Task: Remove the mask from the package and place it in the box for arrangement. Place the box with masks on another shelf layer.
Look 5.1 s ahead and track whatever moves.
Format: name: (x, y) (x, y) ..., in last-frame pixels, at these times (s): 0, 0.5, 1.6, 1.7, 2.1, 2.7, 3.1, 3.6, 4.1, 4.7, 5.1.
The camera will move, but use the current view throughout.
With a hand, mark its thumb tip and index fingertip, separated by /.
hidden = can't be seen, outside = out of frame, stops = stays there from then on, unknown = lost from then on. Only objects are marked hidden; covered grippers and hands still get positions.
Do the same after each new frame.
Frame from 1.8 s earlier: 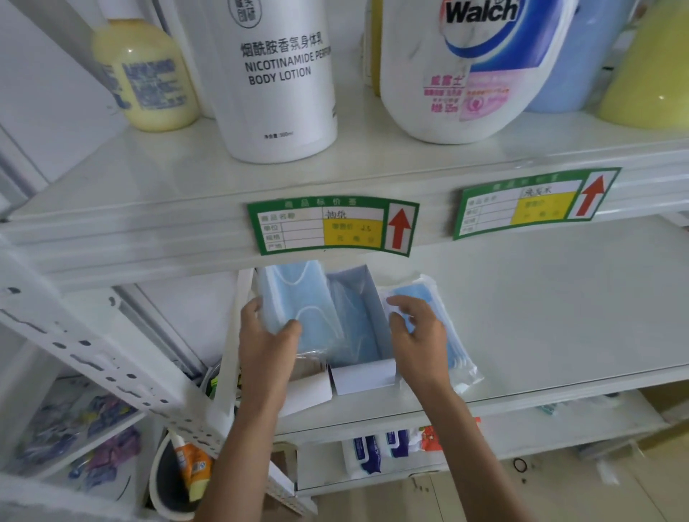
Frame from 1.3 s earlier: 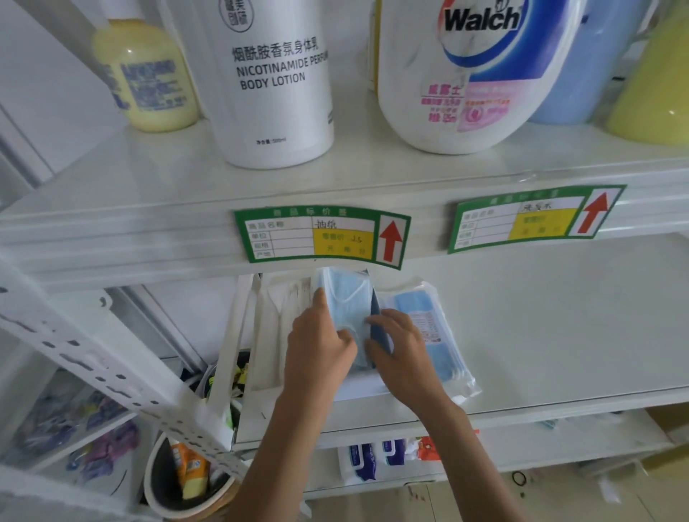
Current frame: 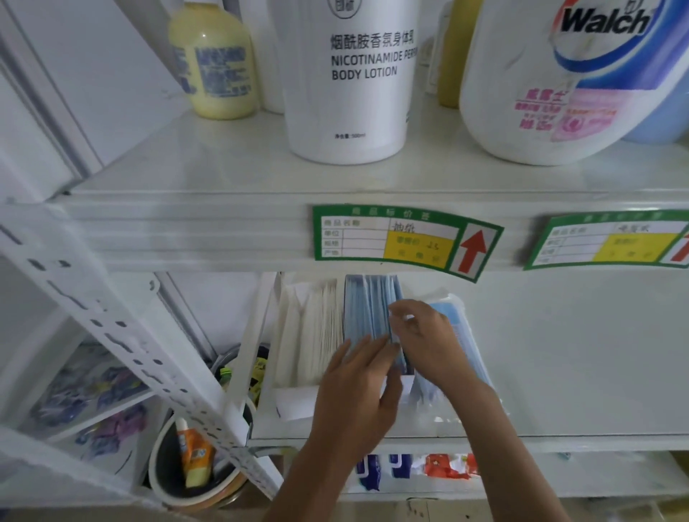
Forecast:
box of blue masks: (372, 326) (372, 326) (372, 326) (372, 326) (372, 326) (368, 345) (383, 358) outside hidden hidden hidden
box of white masks: (308, 339) (308, 339) (308, 339) (308, 339) (308, 339) (306, 344) (316, 380) outside hidden hidden hidden
left hand: (394, 367)/(398, 347) (343, 386)/(355, 375) (370, 365)/(374, 348) (369, 365)/(365, 335) (344, 359)/(340, 323) (296, 358)/(284, 346) (326, 422)/(290, 391) outside unknown
right hand: (394, 317)/(386, 312) (374, 342)/(367, 306) (377, 349)/(384, 323) (375, 349)/(380, 316) (370, 346)/(383, 310) (375, 363)/(384, 344) (400, 390)/(397, 344) outside unknown

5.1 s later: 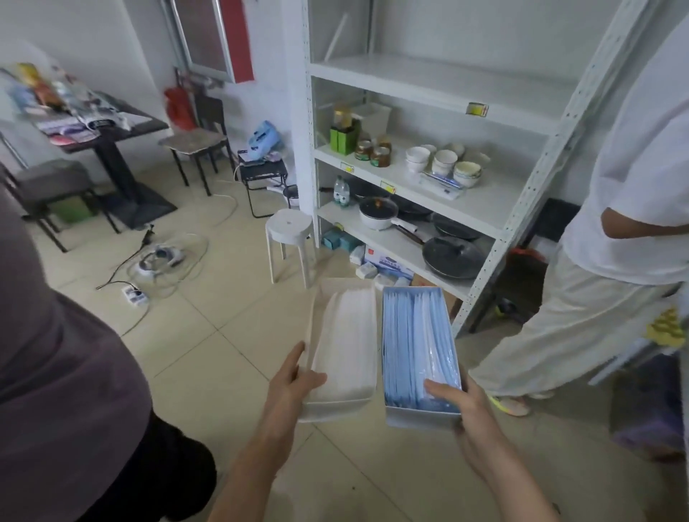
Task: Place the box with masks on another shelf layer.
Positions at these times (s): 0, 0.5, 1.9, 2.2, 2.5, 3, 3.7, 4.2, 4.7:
box of blue masks: (419, 353) (382, 261) (356, 137) (345, 125) (340, 107) (328, 84) (329, 25) (347, 17) (346, 27)
box of white masks: (341, 347) (320, 262) (322, 150) (316, 135) (314, 121) (305, 96) (308, 50) (335, 27) (338, 38)
left hand: (324, 376)/(306, 338) (309, 280)/(300, 267) (311, 161)/(315, 153) (305, 145)/(308, 139) (305, 130)/(310, 129) (298, 105)/(301, 110) (300, 55)/(301, 62) (328, 24)/(331, 33) (331, 25)/(338, 40)
right hand: (424, 390)/(428, 361) (386, 284)/(392, 271) (359, 152)/(362, 156) (349, 142)/(354, 143) (343, 121)/(347, 124) (332, 100)/(335, 99) (332, 44)/(337, 51) (354, 38)/(361, 42) (359, 37)/(364, 49)

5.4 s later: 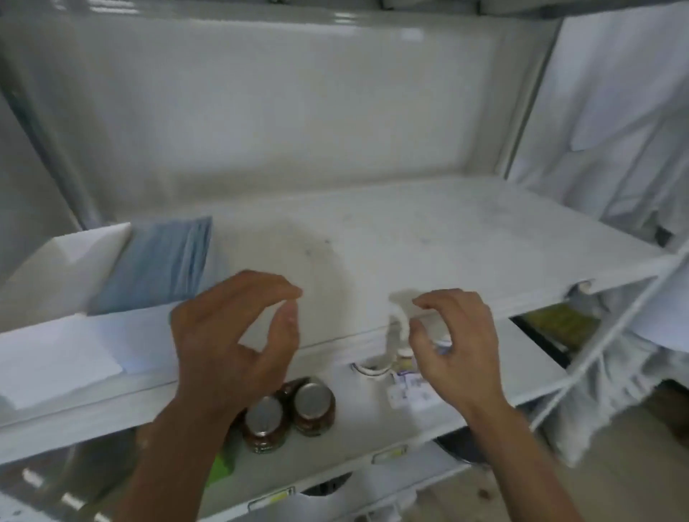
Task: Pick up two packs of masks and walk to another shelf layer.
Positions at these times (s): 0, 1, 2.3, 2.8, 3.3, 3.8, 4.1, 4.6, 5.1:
left hand: (280, 288)/(291, 294) outside unknown

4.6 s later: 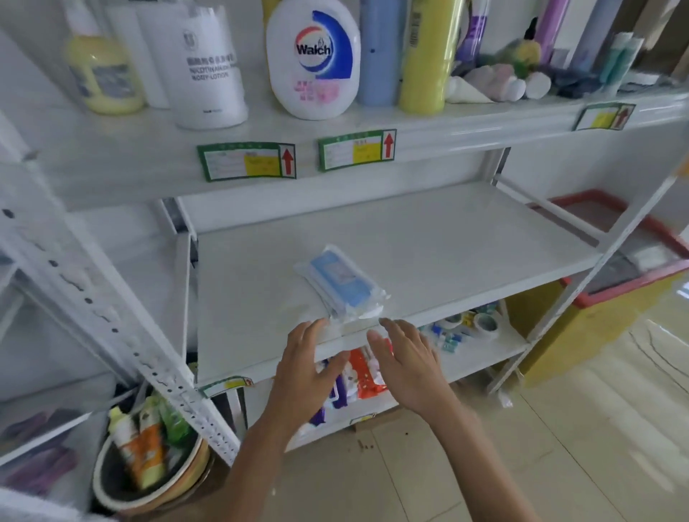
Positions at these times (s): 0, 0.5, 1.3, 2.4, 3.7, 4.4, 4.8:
clear pack of blue masks: (342, 281) (334, 277) (422, 284) outside hidden hidden hidden
white printed mask pack: hidden hidden (349, 287) (611, 511) hidden hidden hidden
left hand: (345, 350)/(326, 319) (325, 289)/(310, 270) (353, 306)/(336, 294) outside/(605, 497) unknown
right hand: (373, 331)/(379, 316) (337, 274)/(350, 260) (416, 282)/(426, 282) outside unknown

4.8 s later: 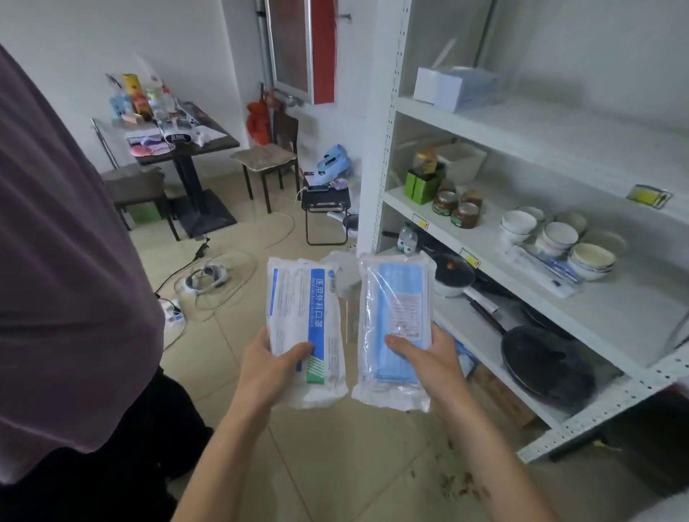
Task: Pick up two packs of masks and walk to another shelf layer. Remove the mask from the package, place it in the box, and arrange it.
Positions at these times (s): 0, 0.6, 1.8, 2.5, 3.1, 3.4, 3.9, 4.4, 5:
clear pack of blue masks: (395, 328) (397, 243) (418, 156) (472, 103) (462, 94) stops
white printed mask pack: (306, 330) (320, 235) (374, 144) (413, 100) (446, 70) (472, 63) (484, 72) (463, 48) (465, 46)
left hand: (312, 344)/(296, 326) (322, 251)/(316, 239) (375, 164)/(371, 159) (413, 121)/(414, 120) (449, 104)/(454, 99) (474, 94)/(480, 85) (462, 74)/(470, 69) (449, 81)/(457, 76) (462, 66)/(465, 75)
right hand: (388, 338)/(397, 322) (391, 246)/(399, 239) (411, 160)/(419, 157) (470, 104)/(479, 107) (508, 96)/(498, 98) (509, 86)/(500, 99) (501, 98)/(512, 100) (492, 87)/(499, 88) (499, 87)/(504, 93)

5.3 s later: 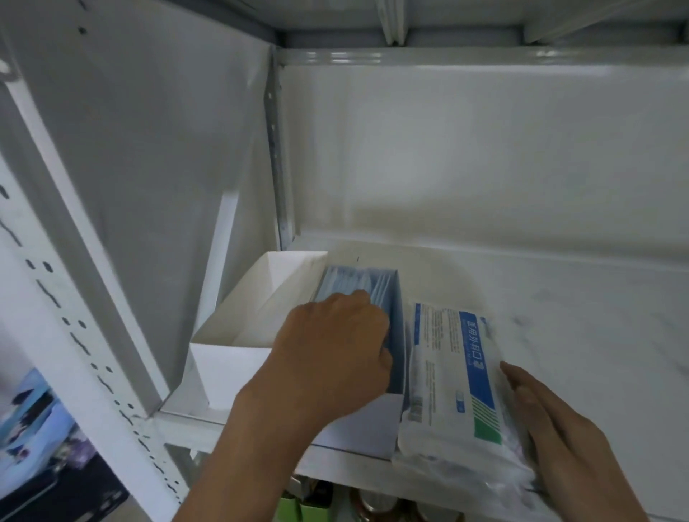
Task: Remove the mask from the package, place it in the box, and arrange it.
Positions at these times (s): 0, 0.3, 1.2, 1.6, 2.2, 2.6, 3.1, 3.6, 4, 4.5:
box of white masks: (255, 326) (255, 326) (255, 326) (255, 326) (255, 326) (255, 326) (255, 326) (266, 339) (266, 343) (260, 353)
left hand: (390, 331)/(381, 335) (371, 328)/(379, 316) (393, 336)/(377, 311) (361, 316)/(369, 293) (326, 355)/(337, 342) (336, 343)/(351, 333) (270, 367)/(287, 364) (270, 312)/(281, 324) (282, 335)/(297, 315) (293, 327)/(298, 308)

